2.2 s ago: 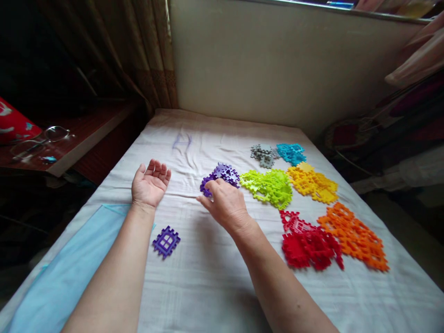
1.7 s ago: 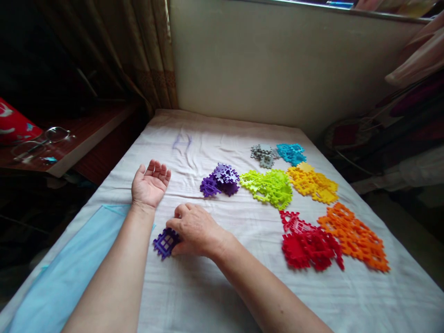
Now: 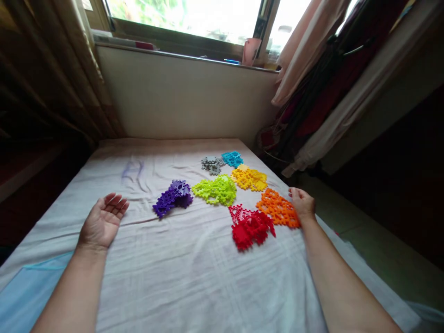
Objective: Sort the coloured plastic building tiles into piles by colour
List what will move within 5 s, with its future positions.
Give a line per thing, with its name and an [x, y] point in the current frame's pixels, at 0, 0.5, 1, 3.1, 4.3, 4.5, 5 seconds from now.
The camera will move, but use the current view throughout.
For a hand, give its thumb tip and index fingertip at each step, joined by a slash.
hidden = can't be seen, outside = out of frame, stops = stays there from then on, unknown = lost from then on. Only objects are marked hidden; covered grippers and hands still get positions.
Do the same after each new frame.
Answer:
heap of mixed coloured tiles: [232, 196] [232, 200] [219, 215] [196, 204] [191, 205] [192, 210] [181, 218]
left hand: [106, 199]/[111, 196] [150, 204]/[150, 198] [169, 220]/[164, 203] [159, 203]/[156, 194] [160, 203]/[151, 191] [162, 203]/[152, 192] [157, 202]/[146, 189]
right hand: [290, 188]/[285, 189] [255, 190]/[251, 189] [219, 187]/[216, 182] [221, 151]/[222, 153] [193, 164]/[191, 164] [221, 168]/[223, 167] [171, 183]/[176, 176]

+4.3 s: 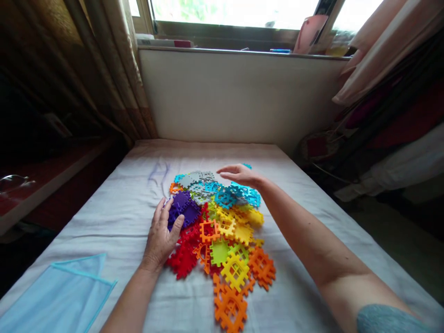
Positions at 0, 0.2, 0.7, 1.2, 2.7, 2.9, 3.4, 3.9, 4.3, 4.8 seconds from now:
heap of mixed coloured tiles: [215, 229] [216, 233] [203, 241] [197, 250] [199, 228] [196, 234] [190, 256] [190, 246] [182, 275] [190, 239]
left hand: [180, 216]/[173, 200] [182, 216]/[173, 200] [177, 215]/[168, 197] [171, 232]/[160, 209] [186, 176]/[183, 176] [197, 175]/[193, 176] [162, 214]/[165, 203] [182, 232]/[172, 218] [166, 249]/[168, 216] [181, 267]/[178, 235]
right hand: [222, 174]/[218, 173] [253, 180]/[256, 178] [195, 194]/[200, 185] [237, 280]/[238, 225] [219, 172]/[220, 171] [199, 179]/[203, 174] [215, 218]/[213, 203] [188, 242]/[202, 215] [193, 216]/[195, 193] [206, 261]/[203, 230]

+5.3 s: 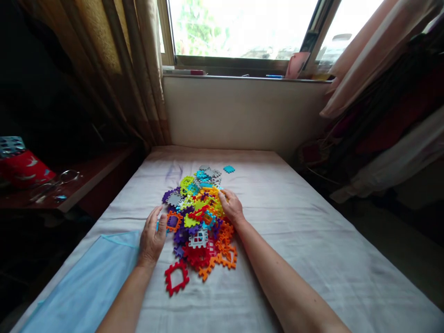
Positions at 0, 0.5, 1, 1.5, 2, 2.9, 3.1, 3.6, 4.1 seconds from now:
heap of mixed coloured tiles: [199, 220] [197, 228] [194, 227] [191, 226] [186, 221] stops
left hand: [163, 216]/[163, 207] [158, 218]/[156, 207] [158, 217]/[156, 207] [185, 252]/[176, 221] [193, 254]/[183, 228] [184, 257]/[188, 249] [164, 252]/[171, 254] [153, 247]/[163, 251] [154, 248]/[163, 252]
right hand: [221, 194]/[219, 192] [225, 163]/[230, 162] [180, 182]/[179, 183] [225, 223]/[230, 204] unknown

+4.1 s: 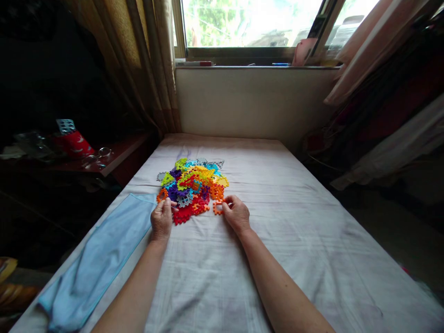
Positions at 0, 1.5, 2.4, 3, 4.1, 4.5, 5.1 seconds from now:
orange triangle tile: [218, 208] [258, 185] stops
orange square frame tile: hidden [220, 208] [221, 208] [239, 194] [255, 189] stops
left hand: [169, 200]/[175, 206] [172, 200]/[177, 206] [173, 199]/[177, 206] [173, 199]/[179, 206] [183, 203]/[184, 205] [195, 213]/[196, 206] [192, 212]/[193, 210]
right hand: [224, 203]/[224, 203] [260, 190]/[260, 188] [224, 216]/[224, 204] [240, 199]/[244, 194] [239, 194]/[237, 194] [207, 212]/[208, 209] [217, 207]/[214, 208]

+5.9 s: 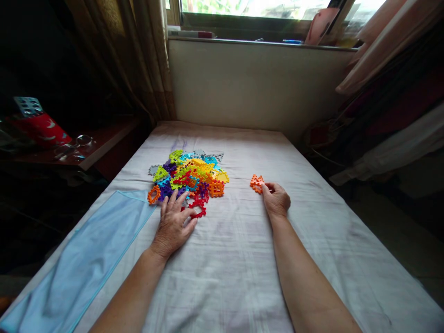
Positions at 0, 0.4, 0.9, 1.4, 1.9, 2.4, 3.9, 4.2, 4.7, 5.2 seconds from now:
orange window tile: [216, 188] [216, 188] [216, 188] [216, 192] [220, 190] [264, 184] [255, 181] [255, 181] [255, 181] hidden
orange open frame tile: [154, 194] [154, 194] [154, 194] [154, 194] [154, 194] [154, 194] [154, 194] [154, 194] [151, 190] [257, 177]
red square frame tile: [198, 209] [200, 218] stops
left hand: [193, 218]/[195, 216] [197, 221]/[196, 224] [184, 207]/[185, 209] [184, 207]/[181, 194] [184, 207]/[184, 196] [183, 207]/[184, 197] [127, 175]/[128, 173] [117, 181]/[115, 177] [118, 179]/[119, 176] [127, 176]/[129, 172]
right hand: [263, 183]/[263, 186] [257, 184]/[255, 185] [220, 198]/[217, 185] [218, 200]/[218, 191] [221, 197]/[225, 187] [266, 185]/[270, 187] [202, 178]/[197, 179] [164, 194]/[161, 192] [154, 194]/[155, 195] [255, 171]/[254, 171]

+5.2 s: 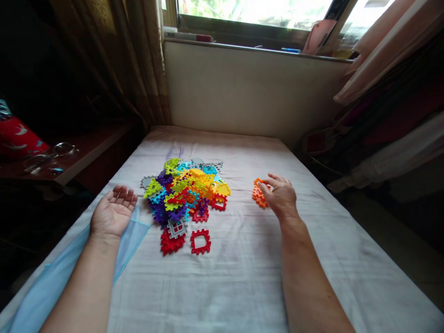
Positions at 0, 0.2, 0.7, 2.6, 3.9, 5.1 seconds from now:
orange lattice tile: hidden hidden hidden [204, 195] [204, 193] [258, 191]
left hand: [114, 192]/[117, 188] [126, 190]/[129, 187] [182, 204]/[180, 190] [186, 210]/[188, 207] [175, 203]/[178, 199] [184, 203]/[186, 196]
right hand: [260, 184]/[258, 183] [270, 187]/[265, 184] [241, 188]/[235, 183] [246, 179]/[243, 177] [213, 189]/[209, 192] [262, 183]/[258, 181]

